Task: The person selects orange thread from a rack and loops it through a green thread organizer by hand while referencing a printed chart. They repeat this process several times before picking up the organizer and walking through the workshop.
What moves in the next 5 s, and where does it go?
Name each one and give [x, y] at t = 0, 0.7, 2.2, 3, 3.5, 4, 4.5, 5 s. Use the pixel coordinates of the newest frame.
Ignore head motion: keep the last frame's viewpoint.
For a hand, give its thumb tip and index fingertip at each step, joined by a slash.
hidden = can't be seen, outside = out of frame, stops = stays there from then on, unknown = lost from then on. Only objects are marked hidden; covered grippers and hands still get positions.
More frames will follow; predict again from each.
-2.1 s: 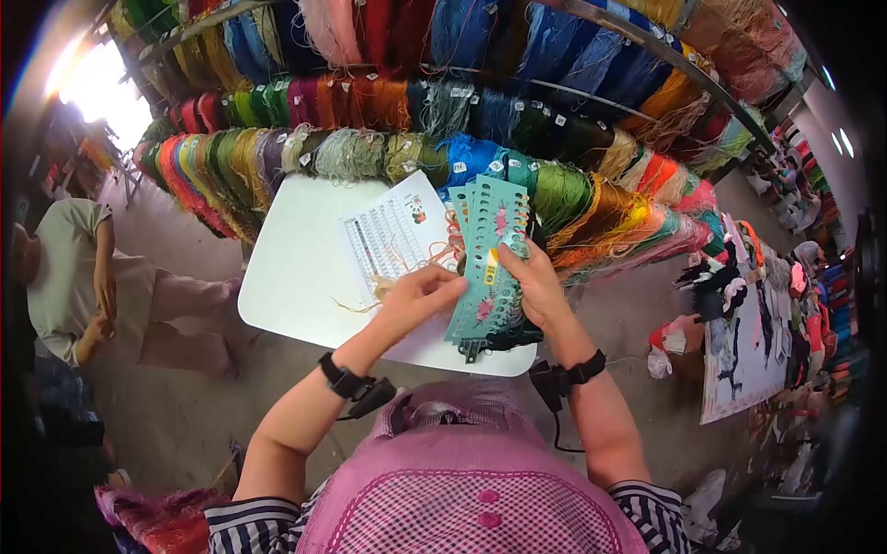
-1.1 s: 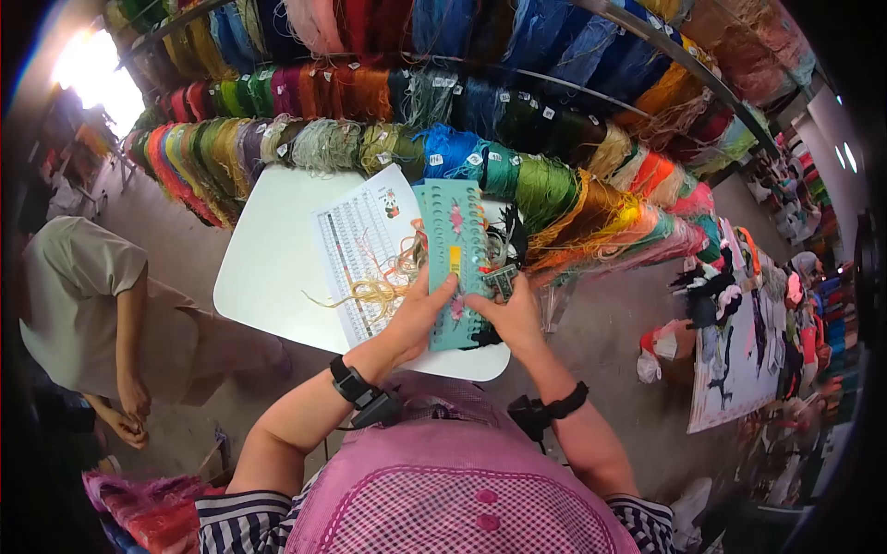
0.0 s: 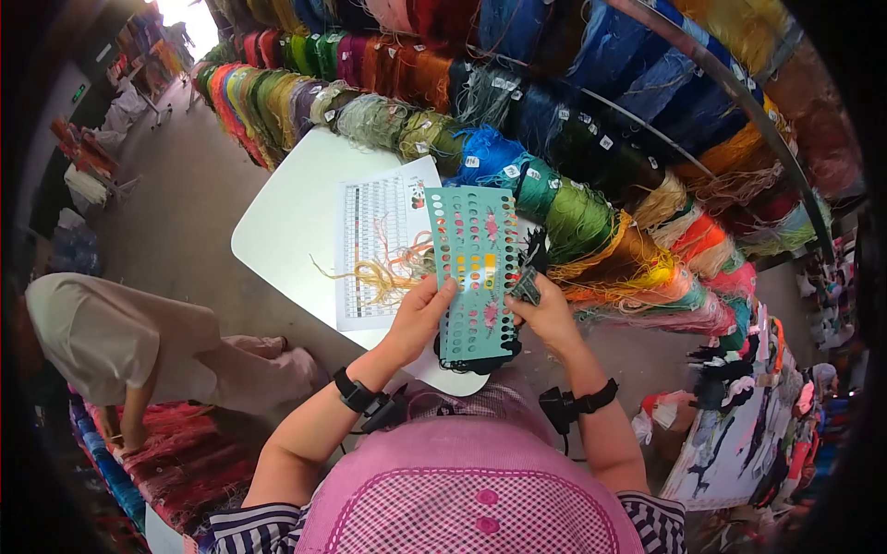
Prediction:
green thread organizer cards: [474, 274] [459, 249] [460, 245] [481, 224] [496, 209] [491, 241] [464, 263] [466, 272]
metal binder clip: [524, 287] [558, 292] [494, 327] [479, 328] [467, 328] [476, 339] [472, 340] [488, 356]
left hand: [453, 282]/[466, 282] [463, 266]/[456, 246] [470, 273]/[460, 250] [386, 319]/[362, 285] [393, 311]/[375, 274] [392, 311]/[375, 274] [392, 306]/[377, 269] [532, 98]/[532, 85]
right hand: [504, 299]/[508, 280] [556, 305]/[555, 295] [537, 284]/[544, 274] [810, 138]/[805, 85] [522, 247]/[523, 217] [517, 261]/[511, 242] [481, 274]/[496, 259] [557, 258]/[556, 226]

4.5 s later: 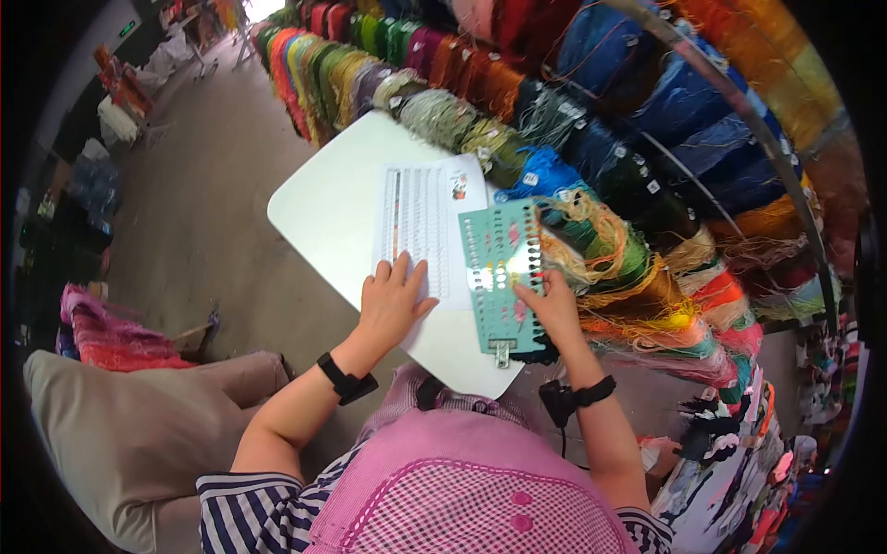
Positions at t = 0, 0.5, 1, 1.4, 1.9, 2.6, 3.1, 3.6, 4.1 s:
green thread organizer cards: [504, 274] [532, 283] stops
metal binder clip: [502, 350] [522, 367] hidden hidden hidden hidden hidden hidden hidden
orange thread bundle: hidden hidden hidden hidden [807, 137] [682, 359] [786, 226] [787, 243] [596, 360]
left hand: [428, 302]/[422, 264] [627, 140]/[626, 127] unknown
right hand: [519, 288]/[534, 276] [600, 287]/[603, 257] [741, 299]/[736, 288] [747, 292]/[743, 284] [828, 125]/[812, 106] [705, 359]/[697, 367] [791, 220]/[774, 189] [791, 262]/[780, 266] [663, 404]/[659, 408]

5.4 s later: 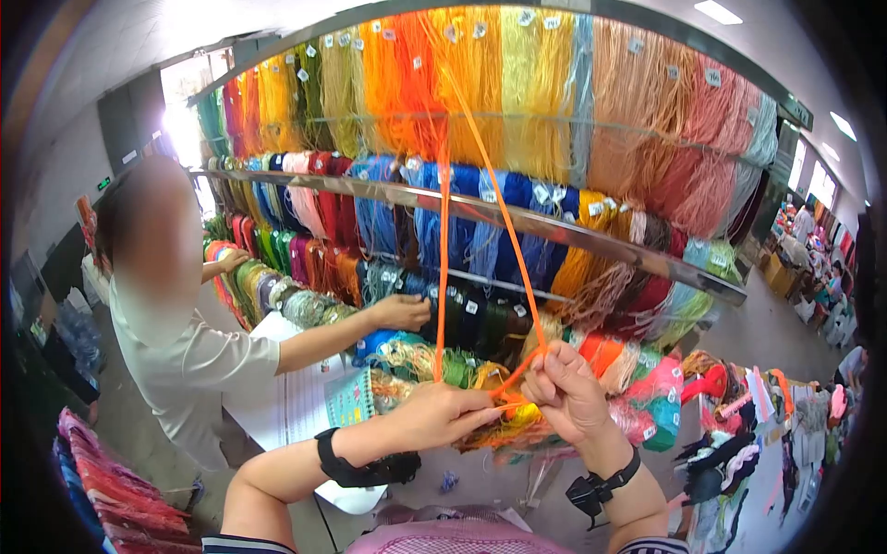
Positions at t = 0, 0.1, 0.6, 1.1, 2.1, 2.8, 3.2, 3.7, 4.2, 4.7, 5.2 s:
green thread organizer cards: [351, 403] [351, 403] [351, 403] [351, 403] [351, 403] [351, 403] [351, 403] [351, 403] [351, 403] [351, 403] [357, 428]
orange thread bundle: [510, 388] [506, 430] [436, 461] [371, 466] [368, 447] [352, 448] [354, 450] [366, 455] [599, 432] [348, 365] [325, 385]
orange thread bundle: hidden hidden hidden hidden hidden hidden hidden [288, 435] [237, 452] [291, 440] [291, 440]
left hand: [492, 412]/[484, 413] [474, 438]/[467, 436] [403, 454]/[431, 479] [370, 452]/[389, 459] [357, 423]/[381, 429] [337, 427]/[356, 433] [335, 428]/[357, 432] [263, 407]/[264, 413] [142, 395]/[146, 390] [290, 384]/[298, 388] [311, 383]/[314, 389]
right hand: [554, 357]/[541, 365] [544, 397]/[537, 407] [446, 467]/[438, 468] [394, 475]/[391, 468] [385, 444]/[381, 444] [355, 446]/[356, 439] [351, 447]/[350, 441] [418, 441]/[412, 443] [659, 363]/[660, 368] [350, 370]/[351, 366] [324, 388]/[331, 384]

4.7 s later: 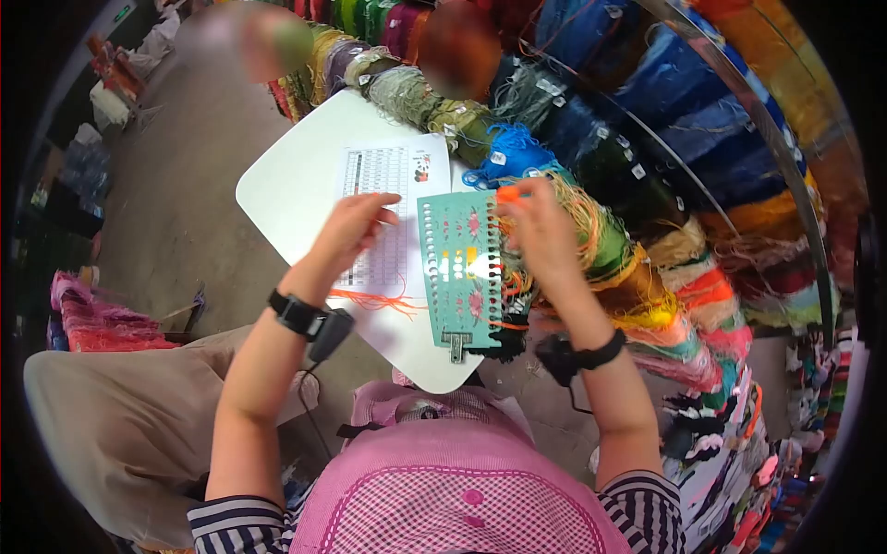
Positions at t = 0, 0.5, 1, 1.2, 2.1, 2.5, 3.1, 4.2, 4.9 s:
green thread organizer cards: [462, 269] [462, 277] [472, 284] [471, 285] [463, 275] [462, 275] [465, 275] [460, 280] [482, 291]
orange thread bundle: [510, 195] [435, 215] [435, 215] [434, 216] [420, 213] [389, 211] [408, 225] [287, 197] [306, 198]
orange thread bundle: [371, 299] [371, 299] [371, 299] [371, 299] [371, 299] [371, 299] [371, 299] [371, 299] [517, 223]
left hand: [384, 198]/[394, 205] [413, 199]/[414, 210] [423, 201]/[428, 205] [420, 205]/[424, 211] [415, 204]/[425, 200] [391, 213]/[390, 204] [405, 208]/[420, 199] [196, 184]/[218, 194] [518, 227]/[537, 241]
right hand: [515, 204]/[514, 198] [426, 209]/[436, 204] [426, 218]/[432, 208] [426, 217]/[433, 206] [430, 213]/[439, 202] [434, 214]/[437, 210] [426, 217]/[438, 201] [423, 234]/[432, 202] [535, 260]/[507, 250]

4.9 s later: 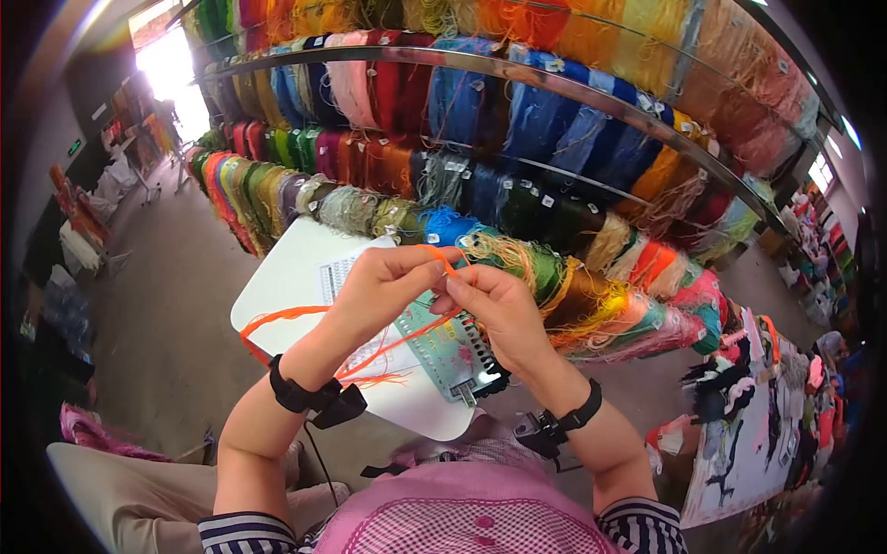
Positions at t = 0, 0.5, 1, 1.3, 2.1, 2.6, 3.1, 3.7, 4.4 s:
orange thread bundle: [446, 270] [509, 286] [541, 263] [520, 263] [568, 235] [677, 259] [660, 356] [666, 320] [593, 86]
left hand: [435, 264]/[454, 271] [502, 267]/[519, 276] [542, 227]/[554, 236] [514, 221]/[529, 234] [565, 162]/[588, 190] [562, 27]/[562, 28] outside outside [562, 14]/[564, 19]
right hand: [455, 281]/[438, 284] [529, 287]/[518, 284] [562, 252]/[553, 248] [544, 252]/[536, 249] [571, 231]/[563, 224] [735, 249]/[728, 248] [727, 333]/[720, 334] [693, 268]/[684, 264] [588, 6]/[578, 7]

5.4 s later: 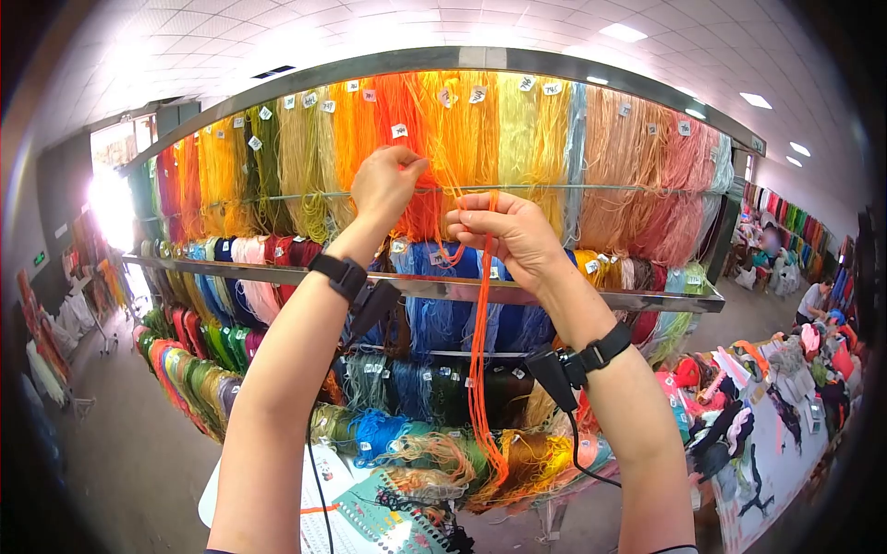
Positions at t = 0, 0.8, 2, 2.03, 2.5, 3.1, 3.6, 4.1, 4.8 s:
green thread organizer cards: [388, 515] [388, 515] [399, 529] [399, 529] [402, 525] [402, 530] [395, 533] stops
orange thread bundle: [484, 298] [500, 376] [434, 500] [436, 500] [364, 477] [370, 485] [360, 496] [362, 495] [336, 505]
left hand: [423, 163]/[413, 162] [476, 315]/[483, 313] [360, 519]/[367, 510] [363, 522]/[369, 511] [349, 500]/[355, 499] [363, 499]/[359, 499] [347, 499]/[353, 493] [336, 499]/[343, 498] [300, 503]/[309, 510]
right hand: [468, 208]/[462, 204] [500, 248]/[482, 261] [381, 506]/[380, 496] [380, 507]/[380, 498] [371, 482]/[366, 477] [365, 487]/[365, 486] [355, 502]/[356, 496] [356, 505]/[359, 489] [346, 502]/[352, 496]

